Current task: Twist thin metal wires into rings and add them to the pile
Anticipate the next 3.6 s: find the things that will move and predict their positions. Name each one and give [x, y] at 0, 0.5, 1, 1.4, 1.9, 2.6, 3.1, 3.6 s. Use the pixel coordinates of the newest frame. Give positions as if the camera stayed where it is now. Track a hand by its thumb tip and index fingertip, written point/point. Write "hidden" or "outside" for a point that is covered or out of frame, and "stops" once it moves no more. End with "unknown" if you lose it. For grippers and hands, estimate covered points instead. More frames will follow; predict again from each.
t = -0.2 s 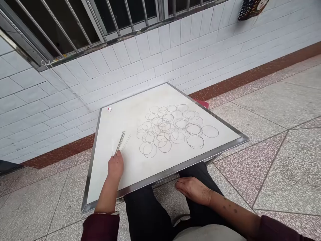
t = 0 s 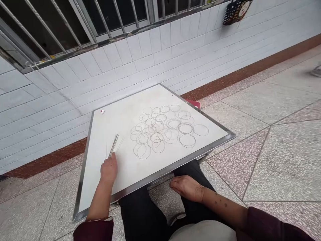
thin metal wire: hidden hidden [149, 170] [156, 171] [155, 162] [142, 135] [141, 125] [141, 125]
left hand: [111, 164]/[113, 154] [108, 163]/[105, 154] [149, 172]/[145, 155] [151, 178]/[154, 174] [151, 168]/[149, 161] [131, 139]/[132, 137] [132, 125]/[133, 125] [132, 127]/[135, 127]
right hand: [172, 188]/[174, 193] [173, 189]/[172, 193] [149, 168]/[149, 169] [159, 165]/[160, 168] [159, 159]/[159, 162] [144, 135]/[144, 139] [144, 123]/[143, 125] [145, 121]/[144, 125]

